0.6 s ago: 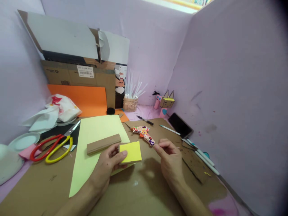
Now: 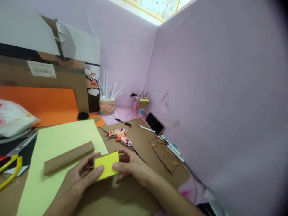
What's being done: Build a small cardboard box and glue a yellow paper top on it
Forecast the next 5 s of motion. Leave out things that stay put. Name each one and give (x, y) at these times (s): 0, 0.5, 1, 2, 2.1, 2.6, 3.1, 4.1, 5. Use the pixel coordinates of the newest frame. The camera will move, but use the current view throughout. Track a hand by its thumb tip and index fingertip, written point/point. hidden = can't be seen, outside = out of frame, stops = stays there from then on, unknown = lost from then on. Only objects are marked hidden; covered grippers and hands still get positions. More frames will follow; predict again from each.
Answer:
small cardboard box: (106, 167) (141, 130) (142, 132) (132, 136) (123, 148) (109, 165) (111, 163) (104, 160) (96, 154)
small yellow paper square: (107, 165) (141, 125) (143, 126) (136, 128) (127, 139) (117, 151) (140, 131) (133, 132) (133, 132)
floral patterned glue gun: (120, 134) (120, 134) (120, 134) (120, 134) (120, 134) (120, 134) (120, 134) (122, 134) (125, 141)
large pale yellow paper sheet: (63, 163) (63, 163) (63, 163) (63, 154) stops
left hand: (103, 165)/(100, 153) (99, 166)/(97, 155) (99, 167)/(97, 156) (88, 168)/(96, 159) (96, 172)/(97, 150) (105, 176)/(107, 157) (107, 173)/(106, 156) (102, 171)/(98, 154) (82, 167)/(88, 147)
right hand: (111, 170)/(112, 155) (144, 125)/(143, 128) (145, 125)/(145, 129) (135, 143)/(131, 122) (127, 157)/(122, 130) (121, 152)/(112, 152) (140, 131)/(141, 138) (126, 136)/(126, 135) (124, 155)/(120, 150)

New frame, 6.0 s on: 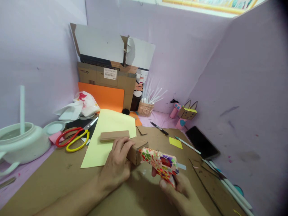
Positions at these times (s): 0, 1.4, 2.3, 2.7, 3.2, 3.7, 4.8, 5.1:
small cardboard box: (137, 152) (137, 150) (137, 148) (135, 146) (136, 148) (134, 145) stops
floral patterned glue gun: (161, 163) (164, 159) (167, 155) (166, 155) (167, 155) (166, 157) (159, 164) (157, 165)
left hand: (125, 159)/(136, 144) (124, 157)/(134, 142) (125, 155)/(132, 141) (124, 154)/(129, 138) (125, 155)/(130, 140) (125, 151)/(127, 136) (124, 152)/(128, 137) (125, 153)/(130, 138)
right hand: (161, 179)/(153, 173) (161, 173)/(157, 174) (163, 166)/(160, 168) (163, 166)/(160, 168) (162, 168)/(161, 170) (162, 169)/(160, 172) (157, 177)/(151, 169) (157, 181)/(151, 168)

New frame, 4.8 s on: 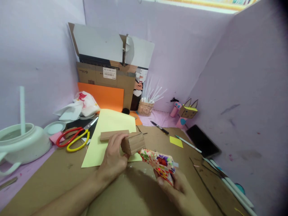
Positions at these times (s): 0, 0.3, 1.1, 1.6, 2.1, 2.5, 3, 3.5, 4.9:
small cardboard box: (134, 143) (136, 144) (138, 150) (136, 147) (138, 150) (138, 151) (137, 147) (136, 147) (135, 145)
floral patterned glue gun: (159, 163) (157, 164) (161, 163) (167, 159) (162, 161) (162, 161) (159, 164) (165, 157) (167, 155)
left hand: (124, 151)/(128, 137) (125, 152)/(130, 137) (128, 156)/(136, 142) (127, 154)/(132, 139) (132, 156)/(136, 142) (131, 156)/(137, 143) (124, 155)/(133, 139) (126, 154)/(132, 139) (127, 152)/(129, 137)
right hand: (157, 176)/(151, 168) (157, 180)/(151, 167) (159, 176)/(154, 175) (162, 173)/(155, 162) (160, 174)/(154, 169) (160, 175)/(154, 172) (158, 177)/(153, 173) (161, 170)/(158, 171) (164, 166)/(160, 166)

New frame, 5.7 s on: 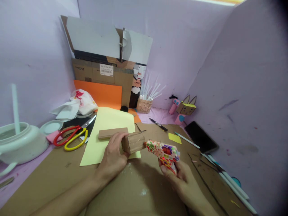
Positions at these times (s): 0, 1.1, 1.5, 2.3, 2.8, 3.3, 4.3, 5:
small cardboard box: (134, 143) (133, 144) (138, 149) (143, 164) stops
small yellow paper square: (175, 138) (174, 137) (175, 137) (146, 151) (140, 146) (141, 149) (145, 151) (147, 154)
floral patterned glue gun: (165, 152) (163, 144) stops
left hand: (124, 150)/(129, 135) (130, 151)/(126, 137) (133, 157)/(130, 141) (143, 158)/(135, 173) (134, 149)/(124, 159) (134, 153)/(123, 163) (140, 153)/(127, 162) (131, 142)/(124, 151)
right hand: (161, 164)/(160, 167) (179, 138)/(174, 136) (173, 134)/(174, 134) (151, 159)/(147, 163) (169, 136)/(165, 136) (167, 141)/(165, 138) (162, 144)/(157, 148) (153, 153)/(157, 157)

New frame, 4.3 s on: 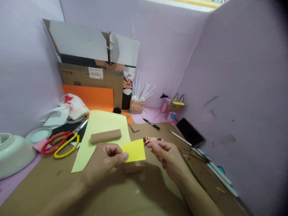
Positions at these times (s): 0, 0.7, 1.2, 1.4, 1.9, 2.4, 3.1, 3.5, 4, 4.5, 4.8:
small yellow paper square: (134, 151) (137, 154) (136, 156) (136, 156) (136, 156) (137, 157) (137, 162) stops
left hand: (130, 154)/(118, 163) (122, 144)/(116, 153) (124, 146)/(117, 155) (128, 150)/(120, 155) (133, 170)/(127, 147) (133, 172)/(132, 155) (126, 167)/(131, 149) (125, 167)/(135, 151) (125, 166)/(134, 150) (129, 166)/(134, 152) (128, 166)/(134, 150)
right hand: (151, 143)/(148, 147) (144, 152)/(148, 156) (143, 153)/(148, 158) (142, 153)/(147, 157) (147, 146)/(149, 146) (139, 170)/(138, 156) (146, 154)/(141, 142) (140, 161)/(138, 144) (141, 159)/(140, 143) stops

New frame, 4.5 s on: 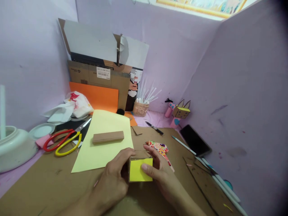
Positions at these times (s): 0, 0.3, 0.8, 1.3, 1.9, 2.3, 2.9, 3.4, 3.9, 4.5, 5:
small cardboard box: (140, 167) (140, 167) (137, 166) (136, 163) (135, 164) (137, 165) (138, 164) (133, 159) (131, 164) (131, 164) (129, 163)
small yellow paper square: (141, 170) (141, 170) (138, 168) (136, 163) (136, 162) (138, 169) (139, 167) (133, 155) (132, 160) stops
left hand: (131, 171)/(138, 156) (130, 171)/(138, 155) (137, 169)/(132, 148) (136, 161)/(129, 147) (136, 161)/(128, 146) (137, 166)/(131, 147) (133, 161)/(129, 145) (128, 151)/(127, 147) (124, 148)/(123, 144) (126, 177)/(130, 160) (128, 176)/(129, 162)
right hand: (143, 164)/(144, 147) (143, 164)/(145, 147) (140, 163)/(143, 147) (142, 171)/(142, 149) (145, 173)/(143, 149) (144, 167)/(143, 148) (144, 164)/(144, 149) (157, 148)/(150, 143) (141, 171)/(143, 159) (136, 183)/(134, 169) (133, 172)/(126, 162)

